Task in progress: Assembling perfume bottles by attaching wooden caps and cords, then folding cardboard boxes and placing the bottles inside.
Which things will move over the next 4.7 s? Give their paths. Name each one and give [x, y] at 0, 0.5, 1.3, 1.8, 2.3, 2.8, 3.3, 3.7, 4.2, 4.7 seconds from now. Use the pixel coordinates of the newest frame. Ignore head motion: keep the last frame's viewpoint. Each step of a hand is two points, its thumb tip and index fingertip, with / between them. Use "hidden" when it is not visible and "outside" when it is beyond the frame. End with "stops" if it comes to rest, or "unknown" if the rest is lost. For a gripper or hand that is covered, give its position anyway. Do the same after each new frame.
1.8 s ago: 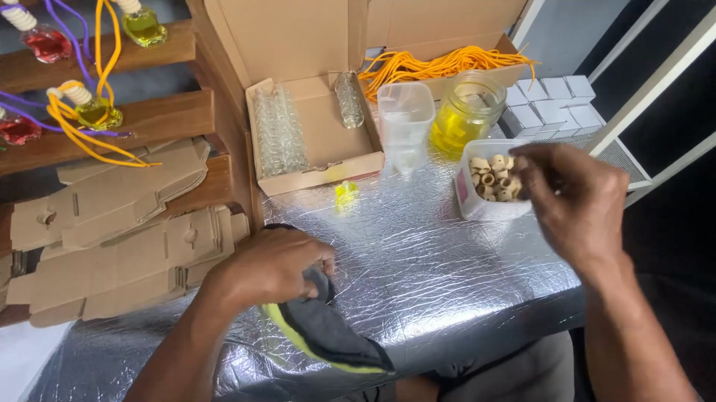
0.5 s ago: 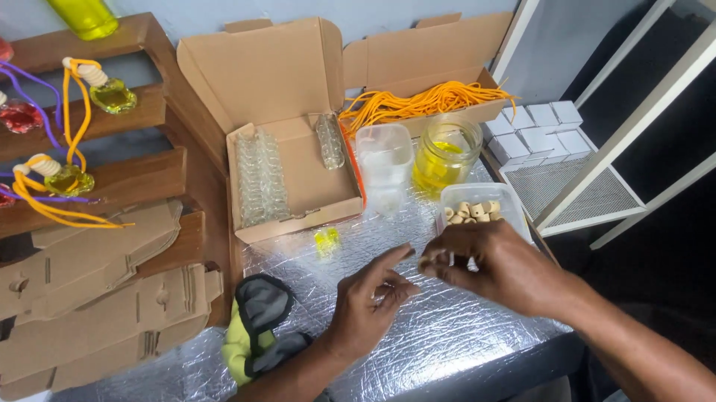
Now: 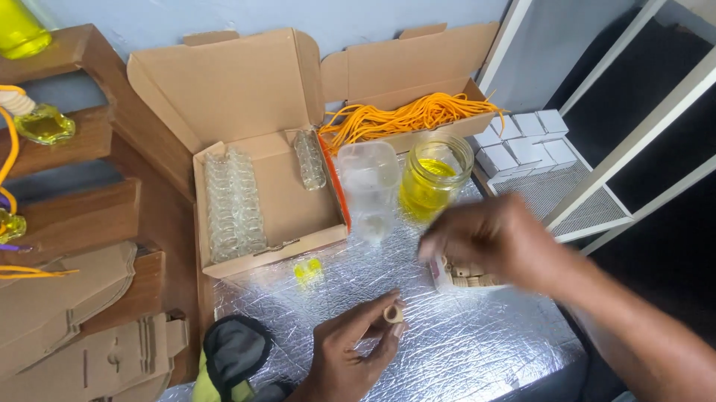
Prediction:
wooden bottle cap: [393, 314] [403, 329] [401, 327] [396, 320] [386, 303] [383, 302] [376, 303] [370, 292] [371, 292] [380, 292]
orange cord: hidden hidden [457, 61] [432, 49] [538, 87] [470, 290] outside [484, 279] [486, 300] [487, 303]
left hand: [399, 331]/[395, 295] [409, 341]/[410, 320] [409, 341]/[409, 317] [403, 333]/[406, 312] [391, 318]/[394, 292] [383, 310]/[393, 280] [366, 300]/[389, 290] [359, 285]/[382, 280] [363, 284]/[381, 282] [380, 301]/[387, 279]
right hand: [428, 241]/[420, 250] [467, 106]/[481, 98] [495, 5]/[494, 9] outside [685, 175]/[653, 67] [479, 370]/[470, 363] outside [403, 294]/[401, 302] [388, 301]/[388, 312] [391, 294]/[390, 307]

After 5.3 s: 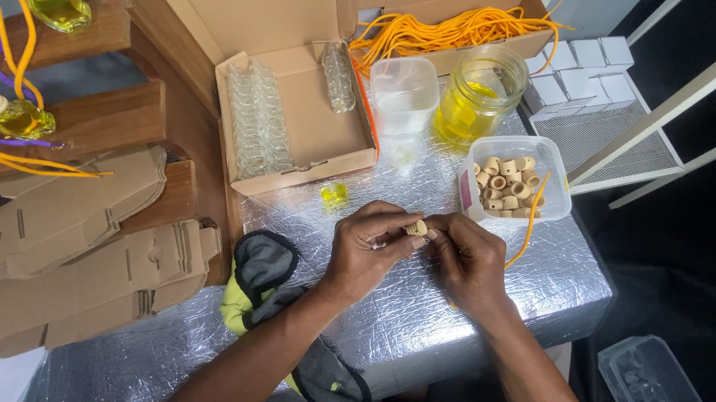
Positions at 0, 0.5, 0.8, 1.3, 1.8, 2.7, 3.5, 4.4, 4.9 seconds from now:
wooden bottle cap: [417, 228] [416, 227] [419, 227] [419, 226] [425, 229] [384, 249] hidden hidden hidden
orange cord: [526, 240] [525, 241] [526, 242] [528, 245] [399, 214] [400, 253] [402, 279] [385, 273] [390, 269]
left hand: [419, 237]/[420, 213] [421, 240]/[415, 214] [412, 231]/[413, 225] [406, 224]/[413, 226] [350, 192]/[355, 185] [308, 173]/[310, 166] [394, 219]/[404, 208] [392, 214]/[402, 206] [396, 222]/[404, 194]
right hand: [427, 221]/[423, 239] [428, 226]/[425, 209] [421, 224]/[415, 217] [418, 228]/[417, 217] [416, 236]/[416, 222] [414, 259]/[407, 225] [448, 273]/[433, 266] [414, 236]/[404, 219] [414, 224]/[401, 214]

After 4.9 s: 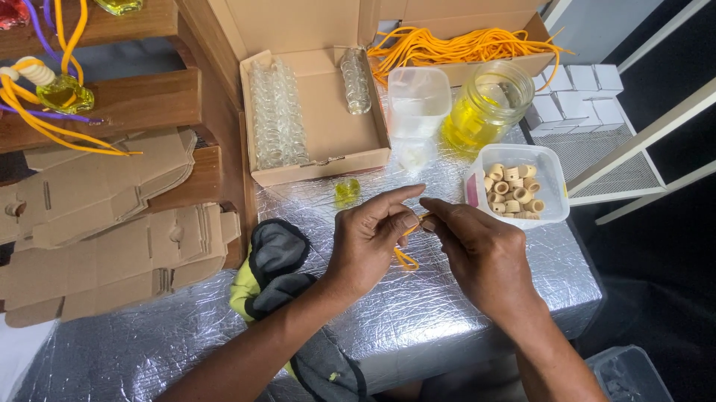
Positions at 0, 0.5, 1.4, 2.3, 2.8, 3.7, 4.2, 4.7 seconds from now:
orange cord: [405, 258] [409, 261] [375, 245] [401, 279] [438, 240] [423, 251] [426, 248] [427, 242]
clear plastic tub of wooden caps: [517, 186] [517, 186] [517, 186] [517, 186] [522, 178] [509, 211] stops
left hand: [412, 215]/[420, 190] [420, 220]/[431, 218] [334, 155]/[347, 158] [436, 244]/[433, 257] [434, 242]/[435, 250] [419, 252]/[421, 259] [423, 248]/[422, 255] [423, 244]/[429, 243]
right hand: [431, 216]/[419, 206] [436, 220]/[430, 213] [401, 300]/[392, 292] [536, 198]/[527, 180] [523, 222]/[514, 212] [503, 219]/[524, 229] [487, 228]/[503, 231] [498, 227]/[505, 239]

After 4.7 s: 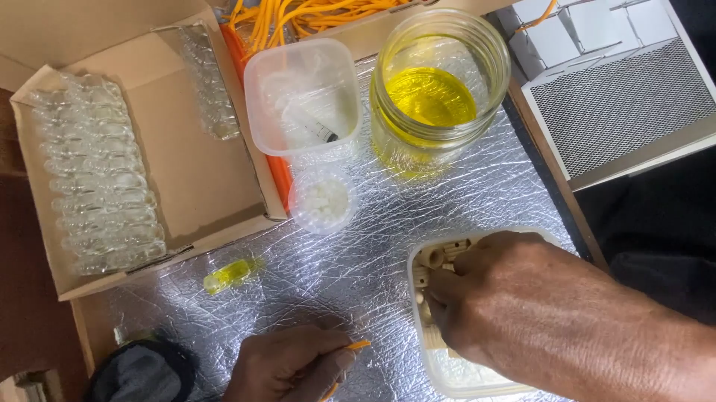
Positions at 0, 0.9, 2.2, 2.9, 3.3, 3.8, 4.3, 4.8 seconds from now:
wooden bottle cap: hidden hidden hidden outside outside outside [295, 400] [302, 400]
orange cord: [356, 347] outside outside outside outside outside hidden hidden
small wooden bead: hidden outside outside hidden hidden [314, 394] outside outside
left hand: [347, 356]/[360, 345] outside outside outside outside outside/[326, 386] outside/[298, 363] outside/[319, 383]
right hand: [469, 296]/[479, 318] outside outside outside unknown

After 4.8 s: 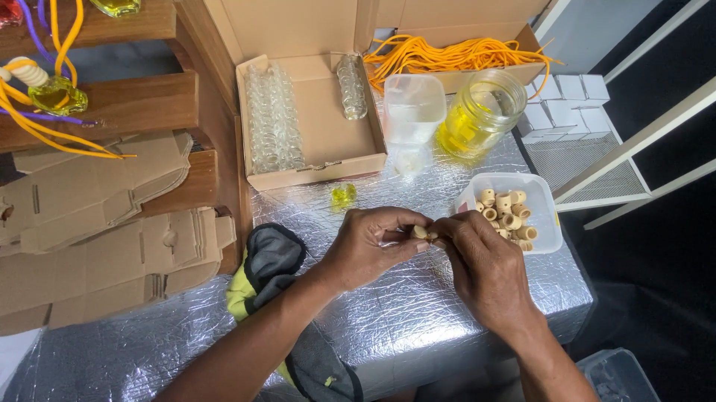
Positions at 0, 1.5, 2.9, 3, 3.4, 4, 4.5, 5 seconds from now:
wooden bottle cap: [420, 232] hidden [400, 317] [400, 315] [398, 294] [394, 277] [396, 277] [392, 257]
orange cord: hidden hidden [433, 316] [435, 315] [430, 302] [424, 298] [425, 300] [412, 283]
left hand: [426, 249]/[432, 222] [425, 239]/[432, 228] [408, 314]/[410, 307] [407, 310]/[407, 305] [404, 289]/[404, 289] [393, 277]/[396, 275] [394, 271]/[404, 267] [396, 258]/[409, 246]
right hand: [440, 238]/[434, 227] [442, 235]/[424, 230] [395, 277]/[401, 255] [393, 275]/[399, 253] [387, 254]/[398, 244] [385, 242]/[401, 245] [379, 242]/[389, 229] [400, 238]/[418, 248]

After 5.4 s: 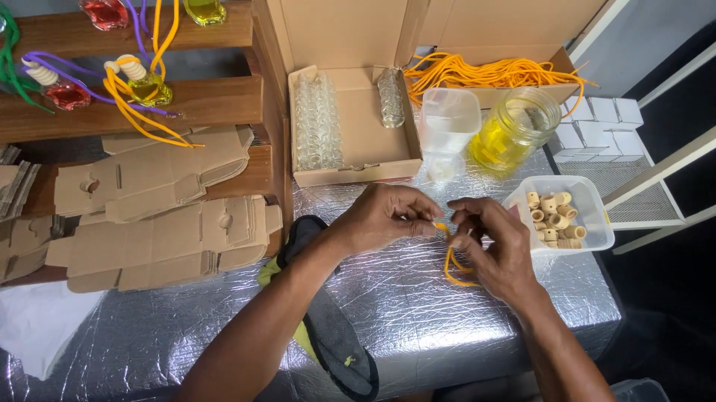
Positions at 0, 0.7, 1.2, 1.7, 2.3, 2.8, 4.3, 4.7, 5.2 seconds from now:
wooden bottle cap: [416, 222] [399, 173] [400, 181] [404, 187] [411, 182] stops
orange cord: [450, 262] [419, 181] [428, 214] [432, 218] [443, 230] [418, 182] [435, 196] [421, 185] [431, 226]
small yellow perfume bottle: [378, 196] [377, 195] [390, 192] [396, 196] stops
left hand: [434, 230]/[439, 210] [380, 214]/[367, 194] [394, 203]/[392, 186] [399, 202]/[399, 190] [409, 204]/[406, 189] [410, 197]/[409, 185] stops
right hand: [446, 232]/[452, 207] [405, 181]/[399, 165] [398, 185]/[388, 172] [408, 187]/[393, 178] [416, 188]/[413, 179] [418, 188]/[406, 173] [404, 202]/[408, 173] [408, 189]/[419, 181] [410, 192]/[423, 183]

